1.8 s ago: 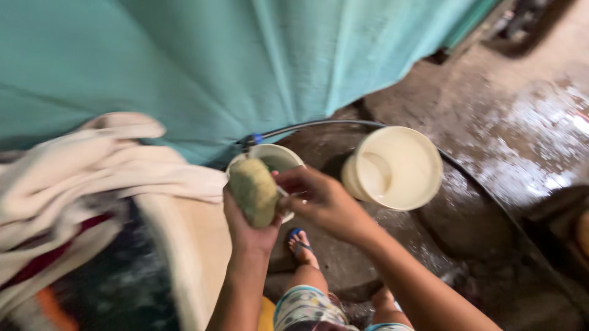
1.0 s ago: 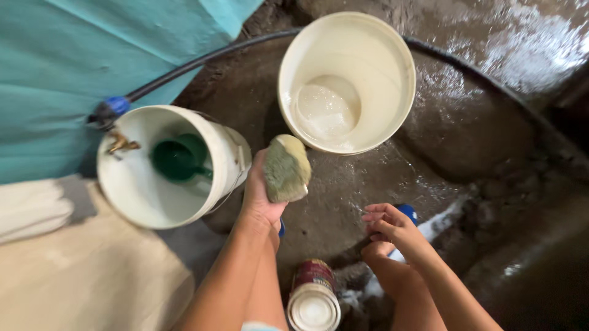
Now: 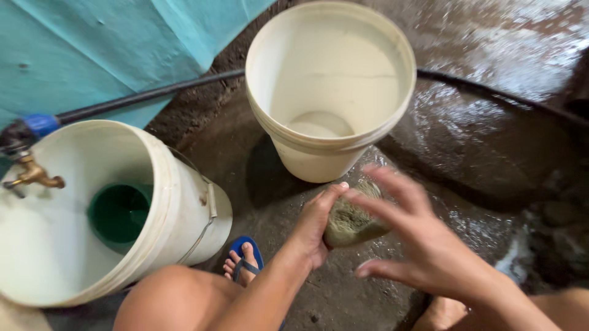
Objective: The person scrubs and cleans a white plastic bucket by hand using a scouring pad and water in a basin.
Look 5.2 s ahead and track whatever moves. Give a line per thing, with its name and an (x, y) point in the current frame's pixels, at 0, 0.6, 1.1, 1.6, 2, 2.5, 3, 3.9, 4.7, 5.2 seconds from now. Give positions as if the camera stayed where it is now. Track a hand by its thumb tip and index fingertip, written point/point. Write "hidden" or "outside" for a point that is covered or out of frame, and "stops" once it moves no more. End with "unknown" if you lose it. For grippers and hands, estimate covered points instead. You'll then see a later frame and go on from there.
yellow-green sponge: (354, 217) (377, 180) (362, 215) (336, 176) (325, 173) (327, 167) (258, 119) (308, 182) (304, 175) hidden
dark green scouring pad: hidden (338, 220) (348, 188) (359, 153) (345, 139) hidden hidden (312, 163) (329, 134) (336, 121)
white soap bar: (333, 238) (341, 238) (342, 213) (344, 186) (345, 165) (342, 151) (340, 139) (316, 146) (323, 152) outside
left hand: (340, 183)/(353, 186) (331, 202)/(337, 198) (357, 195)/(344, 180) (310, 163)/(340, 155) (306, 151)/(321, 144) (322, 156)/(325, 150) (234, 105)/(241, 112) (299, 145)/(307, 143) (319, 161)/(301, 158) unknown
right hand: (363, 270)/(351, 198) (385, 174)/(369, 184) (365, 214)/(358, 205) (365, 166)/(375, 117) (354, 146)/(346, 120) (342, 134)/(334, 124) (355, 123)/(346, 116) (331, 138)/(322, 139) (331, 121)/(319, 129) (326, 102)/(313, 107)

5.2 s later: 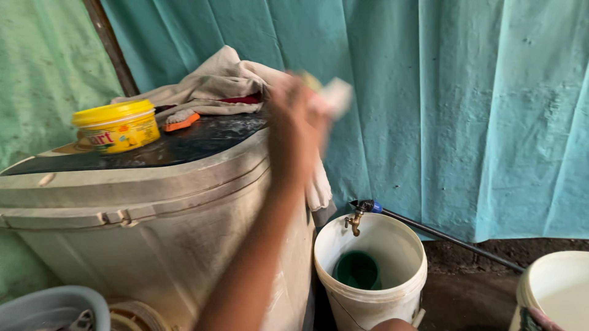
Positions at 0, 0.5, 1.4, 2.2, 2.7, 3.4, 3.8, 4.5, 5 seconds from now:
white plastic bucket: (557, 292) (557, 292) (557, 292) (557, 292) (557, 292) (557, 292) (557, 292) (557, 292) outside
green plastic water dipper: (356, 270) (356, 270) (356, 270) (326, 248) (346, 268) (342, 263) (360, 223) outside outside
dark green scouring pad: (531, 320) (499, 290) (488, 281) (369, 267) (332, 263) hidden hidden hidden hidden
left hand: (324, 111)/(305, 81) (246, 110)/(228, 98) (518, 295)/(500, 285) (347, 267)/(337, 265) (351, 263)/(341, 263) (350, 263)/(342, 264) (363, 215)/(353, 212) outside outside
right hand: (528, 292)/(507, 287) (509, 285)/(500, 278) (500, 304)/(491, 281) outside outside outside outside outside outside

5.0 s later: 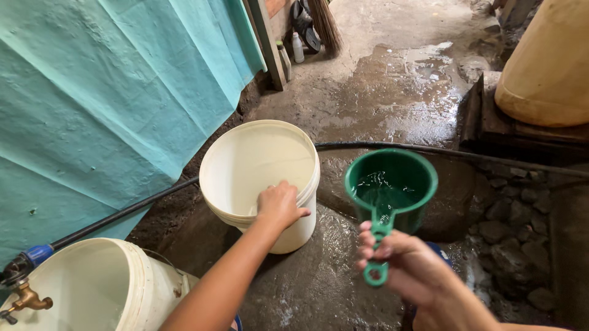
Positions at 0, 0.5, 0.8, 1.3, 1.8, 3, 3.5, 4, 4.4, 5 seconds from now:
white plastic bucket: (261, 184) (288, 205) (310, 248) (301, 269) (301, 265) (293, 267) (316, 253) (287, 247) (282, 234) (304, 258)
green plastic water dipper: (389, 195) (423, 159) (373, 167) (289, 209) (274, 201) (275, 200) (203, 190) (40, 316) (144, 319) outside
dark green scouring pad: hidden hidden hidden hidden (270, 239) hidden (263, 232) (256, 227) (249, 222) (237, 213)
left hand: (308, 210)/(291, 196) (264, 173)/(258, 184) (250, 215)/(257, 219) (241, 240)/(229, 230) (261, 216)/(274, 224) (230, 215)/(236, 212) (256, 228)/(253, 222) (266, 207)/(262, 204) (256, 214)/(254, 211) (232, 205)/(233, 204)
right hand: (378, 253)/(364, 228) (438, 218)/(407, 197) (404, 229)/(380, 212) (322, 269)/(311, 257) (316, 255)/(303, 240) (341, 249)/(315, 235) (311, 216)/(286, 211) (128, 280)/(130, 294) (164, 298)/(169, 296) (232, 210)/(222, 201)

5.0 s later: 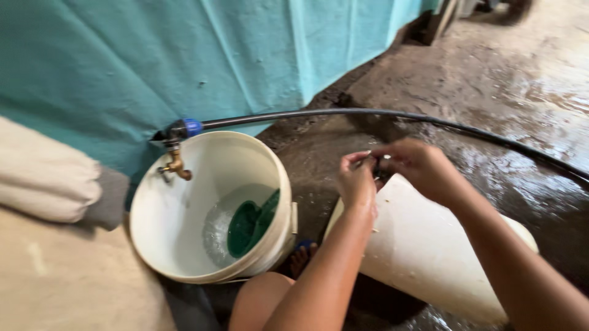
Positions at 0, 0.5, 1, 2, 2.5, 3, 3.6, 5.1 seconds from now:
white plastic bucket: (428, 248) (428, 248) (428, 248) (428, 248) (428, 248) (428, 248) (428, 248) (388, 243)
dark green scouring pad: (377, 166) (418, 192) (408, 191) (411, 226) (410, 225) (409, 227) (400, 234) (438, 182)
brass tap handle: (165, 172) (165, 172) (165, 172) (158, 171) (159, 174) (162, 169) (163, 157) (163, 157)
left hand: (370, 154)/(369, 152) (417, 176)/(416, 176) (394, 183)/(400, 179) (160, 171)/(156, 171) (154, 170)/(166, 168) (162, 165)/(157, 172) (218, 134)/(199, 115) (370, 180)/(374, 170)
right hand: (383, 164)/(373, 147) (425, 179)/(416, 177) (420, 185)/(400, 178) (413, 228)/(412, 209) (415, 232)/(409, 210) (414, 235)/(410, 213) (404, 240)/(403, 221) (443, 182)/(440, 174)

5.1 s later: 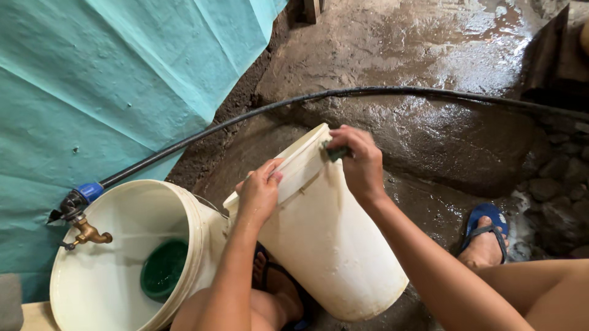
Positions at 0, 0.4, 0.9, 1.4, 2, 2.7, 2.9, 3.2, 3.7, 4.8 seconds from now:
dark green scouring pad: (336, 152) (314, 162) (286, 175) (302, 164) (312, 157) (314, 156) (305, 160) (301, 154) hidden hidden
left hand: (281, 175)/(284, 164) (273, 161)/(282, 161) (271, 163)/(276, 163) (270, 167)/(274, 164) (278, 167)/(281, 164) (282, 168)/(286, 165) (281, 167)/(286, 162) (276, 170)/(284, 159) stops
right hand: (341, 149)/(333, 144) (300, 189)/(283, 182) (295, 182)/(283, 176) (307, 164)/(301, 153) (319, 166)/(315, 159) (319, 153)/(315, 146) (307, 162)/(300, 152) (305, 159)/(301, 150) (296, 160)/(299, 154) (296, 172)/(294, 169)

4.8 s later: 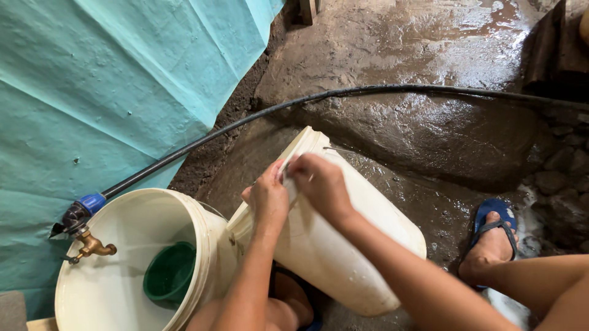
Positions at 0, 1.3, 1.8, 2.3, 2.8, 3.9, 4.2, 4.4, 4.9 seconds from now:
white plastic bucket: (327, 225) (328, 227) (346, 212) (344, 212) (345, 212) (342, 213) (336, 211) (343, 214) (343, 210)
dark green scouring pad: hidden (315, 146) (341, 123) hidden hidden (325, 123) (327, 127) (323, 140) (333, 131)
left hand: (277, 173)/(283, 161) (298, 176)/(299, 161) (304, 178)/(302, 167) (301, 174)/(301, 155) (298, 175)/(297, 158) (302, 183)/(301, 162) (311, 182)/(310, 163) (316, 178)/(310, 163) (320, 181)/(317, 167)
right hand: (297, 174)/(295, 171) (314, 149)/(300, 133) (334, 130)/(329, 114) (315, 167)/(313, 161) (317, 141)/(316, 140) (328, 122)/(328, 118) (331, 125)/(332, 121) (328, 140)/(327, 136) (339, 132)/(337, 129)

